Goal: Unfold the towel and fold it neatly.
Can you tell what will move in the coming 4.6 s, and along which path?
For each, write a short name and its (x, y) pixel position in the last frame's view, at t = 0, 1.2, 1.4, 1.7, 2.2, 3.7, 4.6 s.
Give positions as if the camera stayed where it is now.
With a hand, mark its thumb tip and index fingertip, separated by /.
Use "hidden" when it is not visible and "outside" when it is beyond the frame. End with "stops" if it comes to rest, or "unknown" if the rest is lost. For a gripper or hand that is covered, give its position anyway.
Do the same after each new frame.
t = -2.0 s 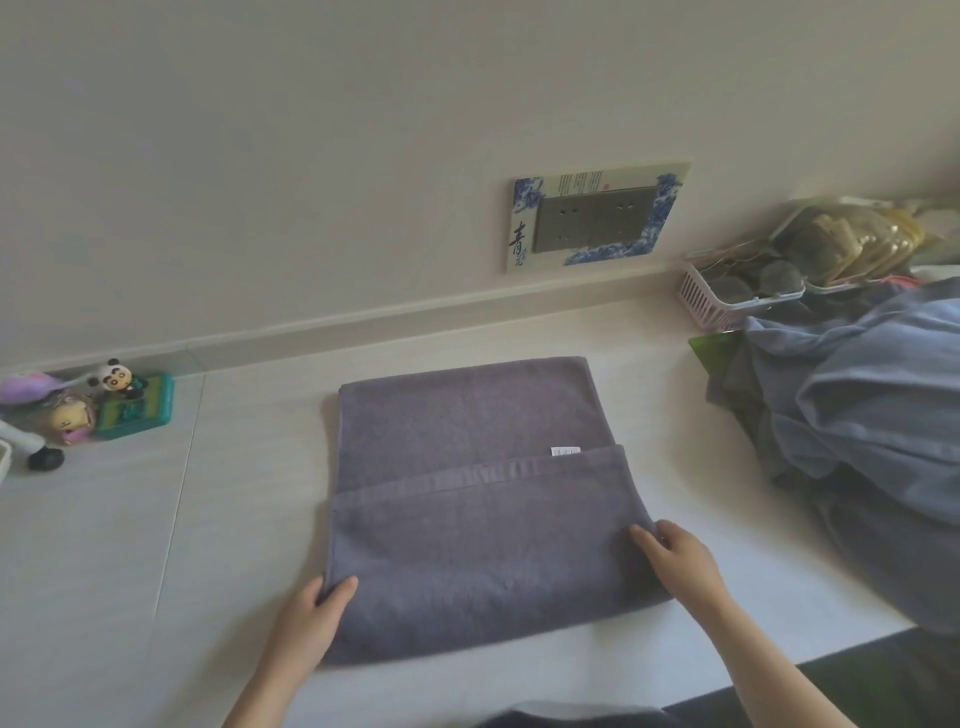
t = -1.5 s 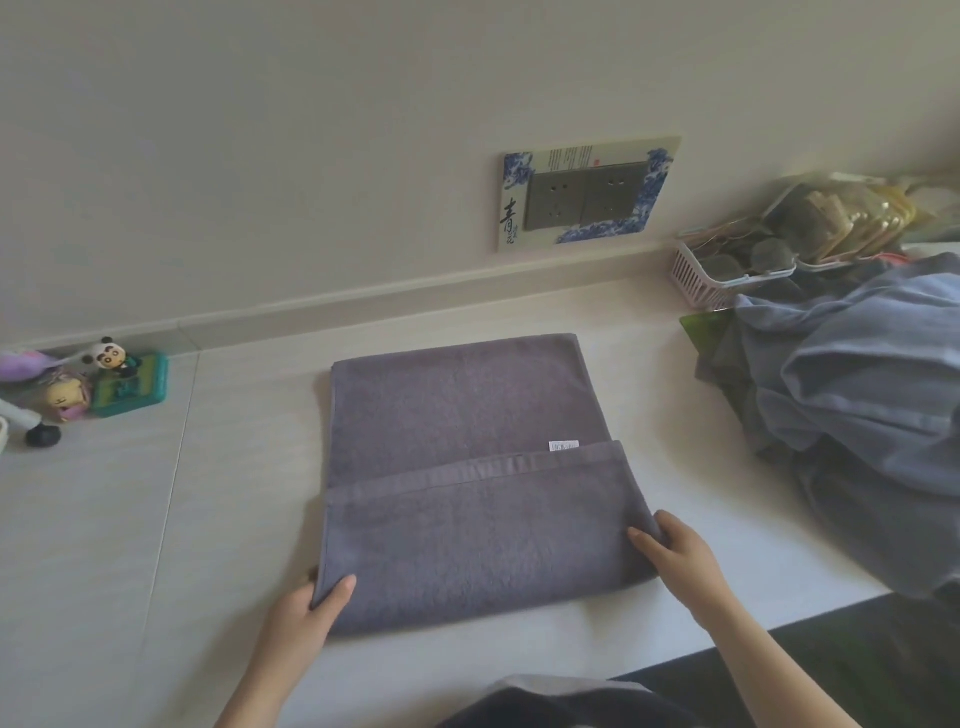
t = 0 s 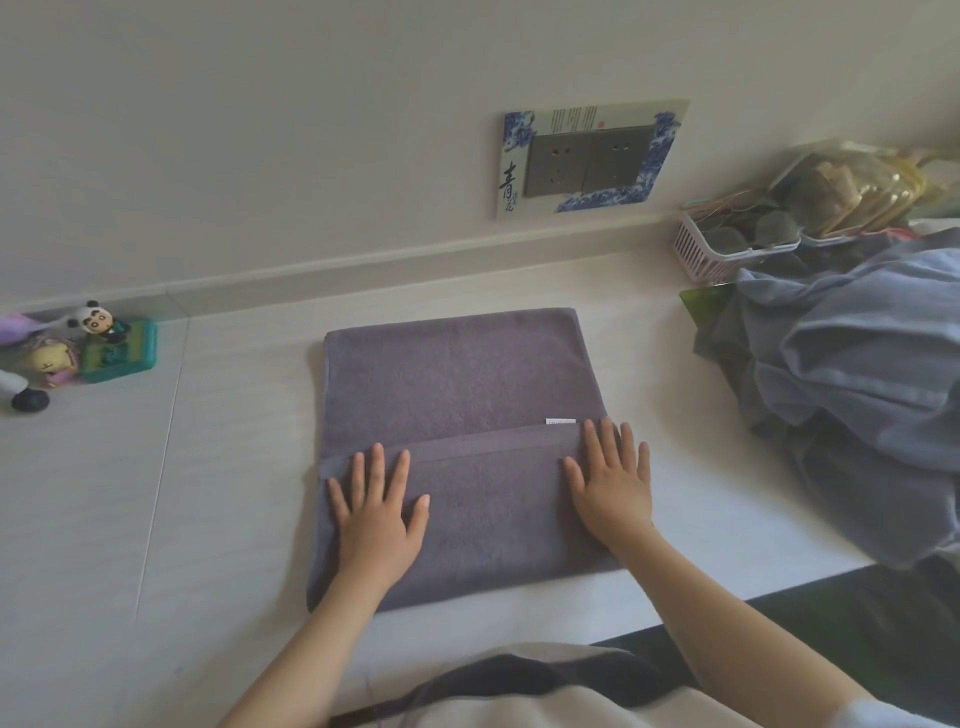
purple-gray towel: (462, 453) (469, 464) (470, 518) (463, 485) (464, 456) (484, 448) (545, 430)
left hand: (423, 501)/(402, 469) (452, 574)/(445, 571) (449, 604)/(421, 625) (423, 469)/(410, 488) (423, 398)/(398, 402) (357, 442)/(347, 460) (528, 362)/(489, 361)
right hand: (568, 455)/(587, 421) (517, 545)/(515, 541) (523, 570)/(530, 570) (491, 448)/(522, 451) (483, 382)/(499, 379) (447, 429)/(458, 401) (625, 410)/(599, 417)

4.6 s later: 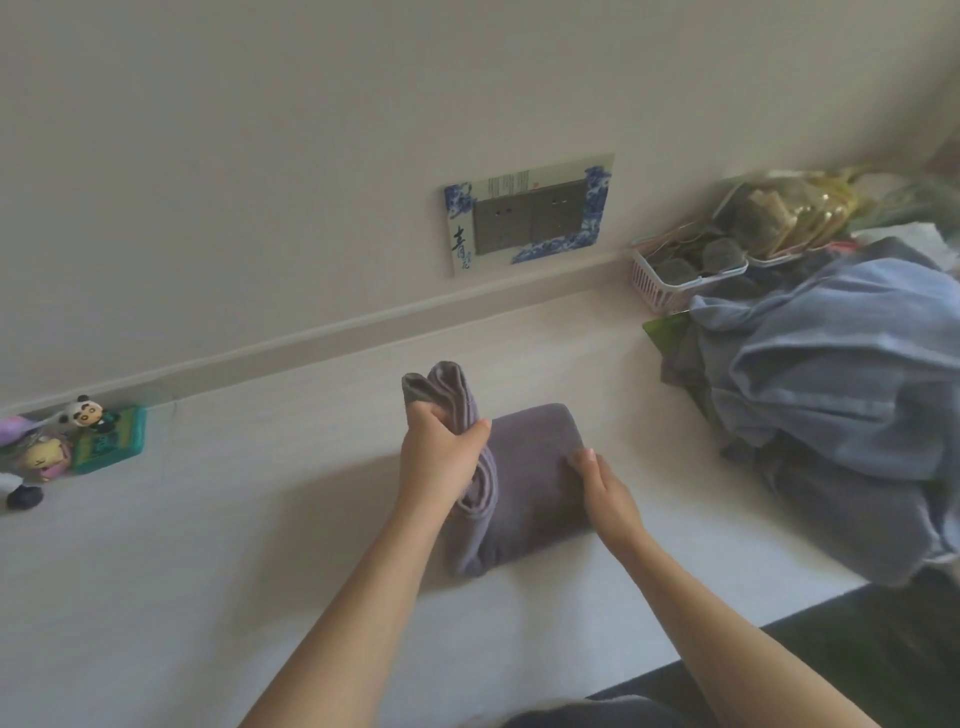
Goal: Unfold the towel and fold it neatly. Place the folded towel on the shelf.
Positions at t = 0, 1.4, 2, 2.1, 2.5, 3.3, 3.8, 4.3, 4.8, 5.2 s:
purple-gray towel: (507, 477) (530, 471) (490, 495) (456, 509) (158, 567) outside outside outside outside outside
left hand: (477, 414)/(440, 416) (526, 461)/(504, 425) (457, 493)/(453, 504) (424, 515)/(420, 519) (113, 587)/(131, 583) outside outside outside (157, 419)/(166, 403) (583, 360)/(590, 363)
right hand: (586, 448)/(566, 457) (553, 460)/(551, 422) (526, 472)/(534, 488) (491, 481)/(497, 495) (208, 528)/(239, 517) outside outside outside (210, 395)/(225, 382) (650, 374)/(656, 367)

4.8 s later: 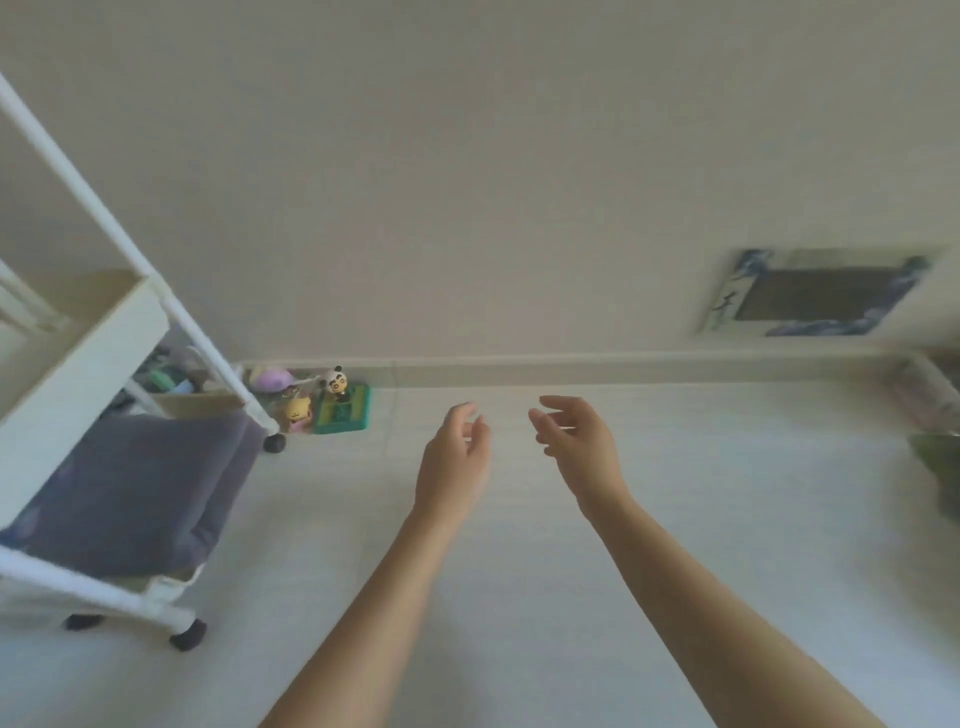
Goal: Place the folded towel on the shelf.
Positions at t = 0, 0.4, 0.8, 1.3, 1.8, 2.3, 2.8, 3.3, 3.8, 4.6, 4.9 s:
blue-gray towel: outside outside outside outside outside (680, 557) (626, 570) (600, 549) (615, 543) (611, 576) (611, 564)
left hand: (471, 416)/(469, 401) (947, 486)/(943, 489) outside outside (799, 432)/(805, 460) (394, 566)/(394, 598) (384, 495)/(388, 494) (296, 446)/(307, 459) (439, 560)/(430, 571) (395, 631)/(394, 653) (416, 666)/(381, 611)
right hand: (524, 408)/(530, 398) outside outside outside outside (498, 484)/(494, 466) (384, 470)/(384, 449) (490, 466)/(524, 471) (517, 534)/(536, 545) (546, 650)/(547, 671) (550, 688)/(547, 629)

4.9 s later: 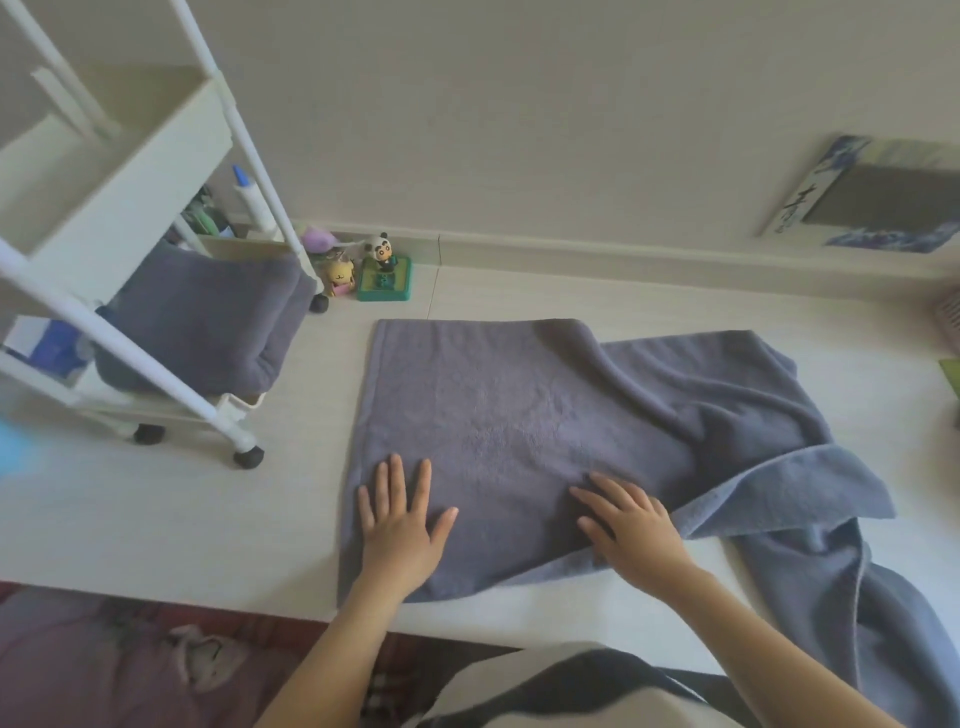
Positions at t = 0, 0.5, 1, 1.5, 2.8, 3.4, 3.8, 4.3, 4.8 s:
blue-gray towel: (622, 450) (615, 450) (618, 460) (636, 466) (591, 457) (594, 458) (637, 452) (734, 487) outside
left hand: (456, 499)/(418, 459) (469, 492)/(450, 459) (571, 485)/(553, 451) (595, 474)/(567, 460) (609, 434)/(607, 438) (713, 454)/(713, 462) (818, 498)/(812, 502) (833, 431)/(840, 423) outside
right hand: (584, 516)/(573, 484) (628, 494)/(630, 479) (710, 499)/(702, 507) (821, 505)/(815, 517) (661, 488)/(663, 468) (819, 569)/(831, 595) (861, 573)/(848, 590) (913, 597)/(925, 626) outside

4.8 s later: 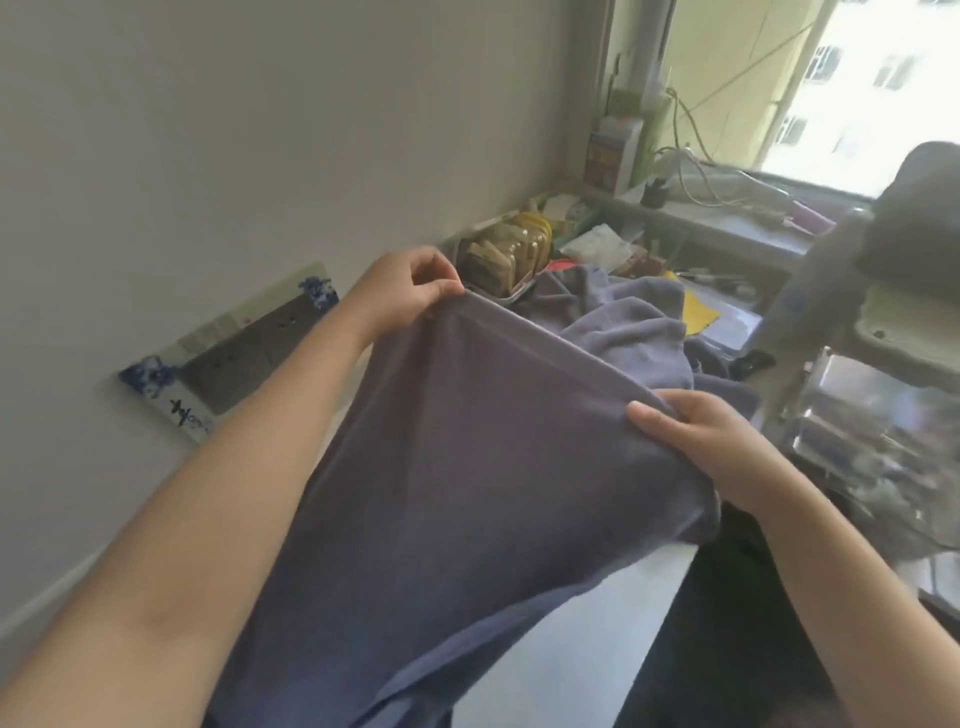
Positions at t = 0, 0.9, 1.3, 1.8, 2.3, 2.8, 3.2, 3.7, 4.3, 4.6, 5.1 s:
blue-gray towel: (450, 503) (439, 484) outside outside outside outside outside outside outside outside outside
left hand: (456, 290)/(456, 292) (340, 181)/(370, 194) outside outside outside outside outside outside outside outside outside
right hand: (614, 409)/(608, 429) (542, 285)/(532, 311) outside outside outside outside outside outside outside outside outside

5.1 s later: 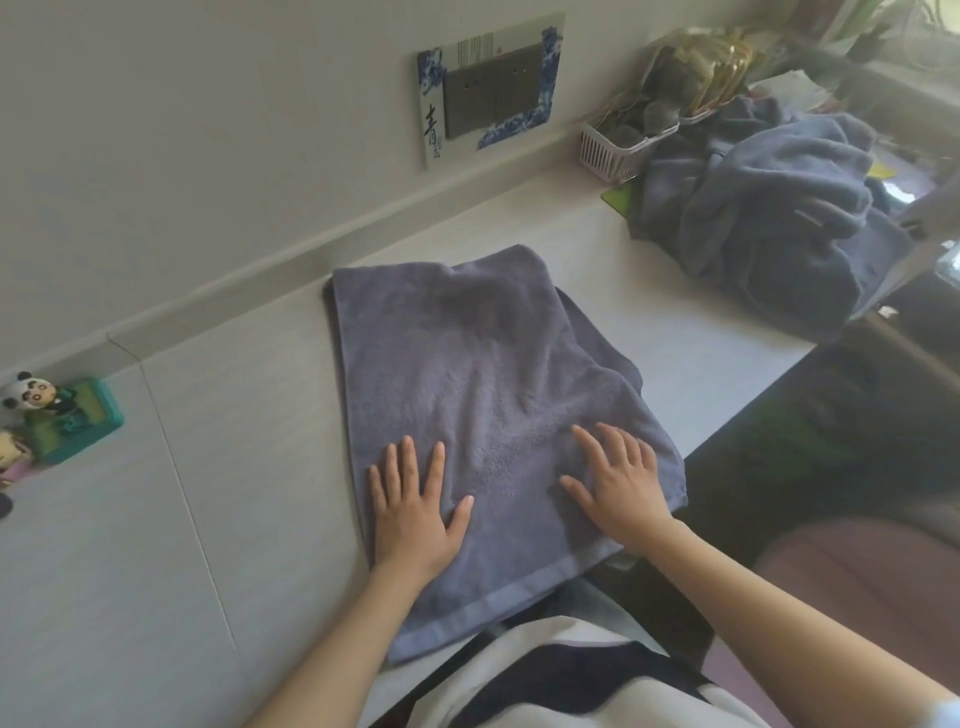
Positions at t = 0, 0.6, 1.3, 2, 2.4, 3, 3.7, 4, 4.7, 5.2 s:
blue-gray towel: (487, 428) (492, 432) (491, 406) (483, 384) (483, 372) (478, 354) (477, 354) (476, 347) (474, 366) (474, 366)
left hand: (464, 500)/(433, 452) (463, 444)/(432, 434) (428, 366)/(392, 357) (421, 345)/(380, 348) (415, 341)/(372, 342) (390, 286)/(358, 288) (330, 254)/(336, 276) (314, 252)/(307, 261) (403, 293)/(379, 285) (430, 328)/(403, 322)
right hand: (559, 473)/(571, 426) (582, 404)/(592, 396) (529, 268)/(515, 297) (540, 215)/(525, 239) (535, 186)/(528, 176) (513, 189)/(516, 198) (523, 208)/(522, 210) (523, 201)/(523, 203) (484, 267)/(477, 253) (520, 306)/(511, 293)

